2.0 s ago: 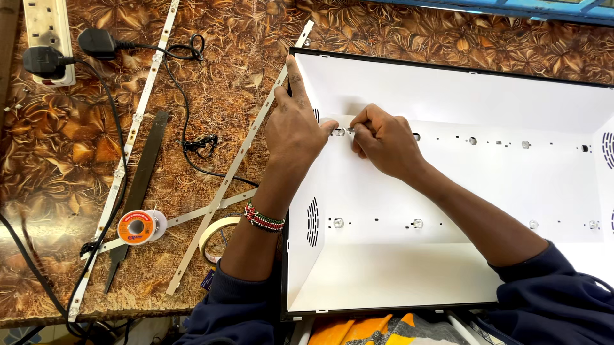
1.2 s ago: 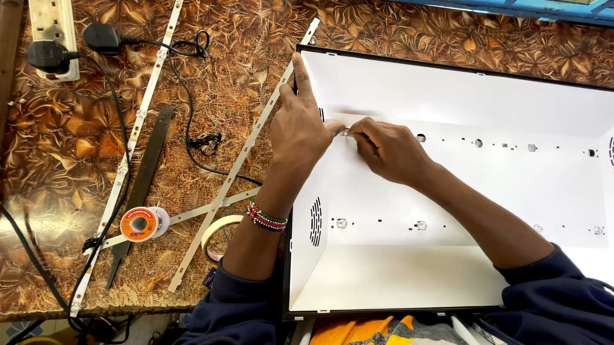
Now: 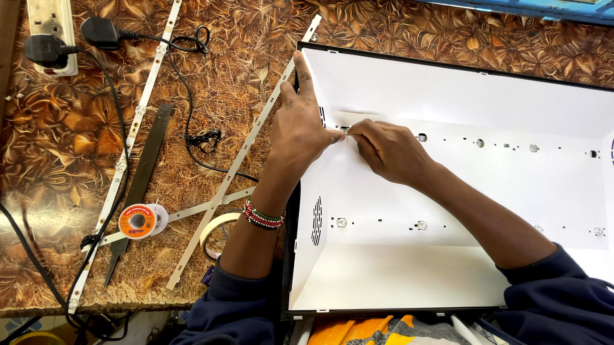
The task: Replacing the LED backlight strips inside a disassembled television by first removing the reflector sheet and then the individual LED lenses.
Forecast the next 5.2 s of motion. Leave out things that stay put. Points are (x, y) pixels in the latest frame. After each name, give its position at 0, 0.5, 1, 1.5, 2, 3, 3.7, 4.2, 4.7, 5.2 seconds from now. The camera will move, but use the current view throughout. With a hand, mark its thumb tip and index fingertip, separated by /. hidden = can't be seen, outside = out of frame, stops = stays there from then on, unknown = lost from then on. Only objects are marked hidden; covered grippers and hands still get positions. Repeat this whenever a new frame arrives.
left hand: (346, 136)/(296, 54) (346, 137)/(296, 53) (346, 137)/(295, 53) (347, 137)/(295, 53) (347, 136)/(297, 54) (347, 136)/(296, 54) (345, 137)/(297, 54) (346, 137)/(297, 54) (345, 123)/(298, 54) (345, 125)/(297, 52)
right hand: (361, 137)/(352, 135) (362, 139)/(355, 136) (363, 138)/(354, 134) (360, 138)/(354, 134) (364, 139)/(357, 137) (362, 142)/(354, 137) (361, 142)/(354, 137) (372, 141)/(360, 139) (378, 136)/(372, 132) (378, 148)/(368, 143)

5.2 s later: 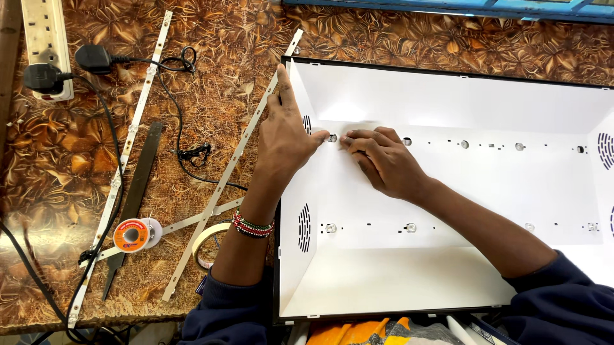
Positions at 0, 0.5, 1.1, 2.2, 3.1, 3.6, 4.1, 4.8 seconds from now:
right hand: (359, 154)/(349, 150) (352, 134)/(342, 131) (351, 138)/(341, 135) (353, 140)/(345, 141) (345, 143)/(342, 141) (346, 145)/(339, 142) (352, 137)/(348, 141) (351, 143)/(347, 145)

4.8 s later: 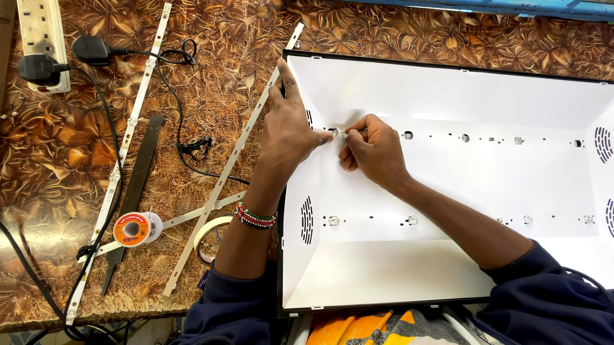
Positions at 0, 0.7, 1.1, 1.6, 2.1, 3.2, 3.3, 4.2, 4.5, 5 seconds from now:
left hand: (334, 136)/(279, 60) (335, 136)/(279, 59) (334, 135)/(280, 59) (332, 138)/(278, 62) (333, 138)/(277, 63) (332, 138)/(277, 63) (331, 138)/(278, 63) (331, 138)/(276, 63) (336, 150)/(338, 110) (334, 137)/(333, 134)
right hand: (354, 136)/(350, 138) (354, 135)/(346, 134) (344, 136)/(343, 141) (345, 138)/(338, 135) (341, 138)/(336, 138) (349, 144)/(341, 139) (349, 145)/(340, 139) (355, 144)/(345, 136) (358, 133)/(354, 130) (346, 140)/(345, 138)

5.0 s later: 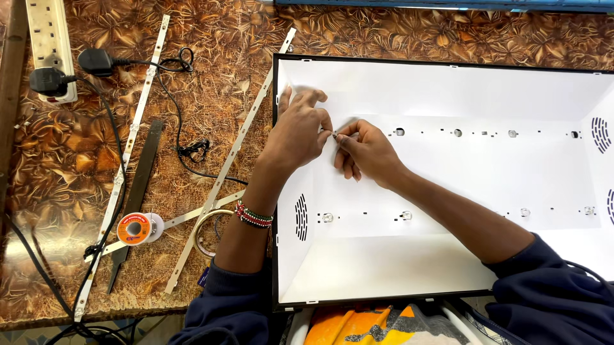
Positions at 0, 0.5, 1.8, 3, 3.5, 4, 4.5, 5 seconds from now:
small metal blade: (336, 136) (334, 137) hidden hidden hidden (408, 127) (405, 127) (402, 127)
small white scrap of reflector sheet: (331, 133) (331, 132) (223, 89) stops
left hand: (328, 136)/(328, 133) (327, 133)/(325, 133) (322, 127)/(264, 62) (314, 123)/(269, 62) (384, 142)/(388, 121) (387, 143)/(389, 127) stops
right hand: (340, 138)/(338, 136) (337, 138)/(335, 139) (346, 142)/(343, 140) (355, 136)/(346, 133) (444, 144)/(444, 137) (415, 129)/(410, 126) (413, 128)/(408, 124) (410, 130)/(404, 126)

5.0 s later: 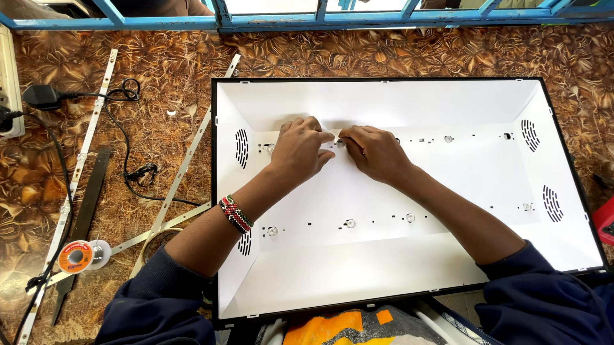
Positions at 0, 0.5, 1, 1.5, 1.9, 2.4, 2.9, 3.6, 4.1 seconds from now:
right hand: (347, 141)/(342, 138) (343, 142)/(338, 141) (345, 141)/(337, 141) (346, 140)/(335, 140) (343, 142)/(338, 138) (343, 146)/(335, 142) (343, 142)/(333, 143) (345, 151)/(334, 154) (349, 145)/(335, 146)

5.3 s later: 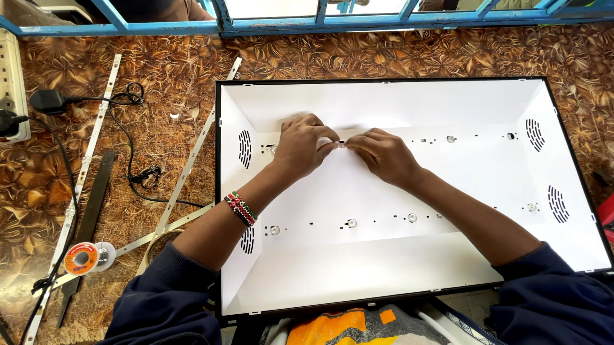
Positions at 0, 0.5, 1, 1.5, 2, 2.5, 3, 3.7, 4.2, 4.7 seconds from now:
left hand: (332, 146)/(336, 140) (332, 142)/(335, 141) (335, 142)/(334, 141) (337, 140)/(336, 139) (334, 142)/(334, 138) (333, 139)/(332, 139) (334, 144)/(334, 143) (323, 128)/(323, 133) (324, 141)/(329, 141) (328, 135)/(332, 123)
right hand: (353, 149)/(343, 145) (346, 151)/(340, 148) (346, 154)/(339, 149) (348, 152)/(344, 149) (350, 151)/(346, 150) (357, 146)/(349, 139) (359, 145)/(345, 141) (345, 152)/(339, 141) (343, 148)/(343, 141) (405, 187)/(400, 173)

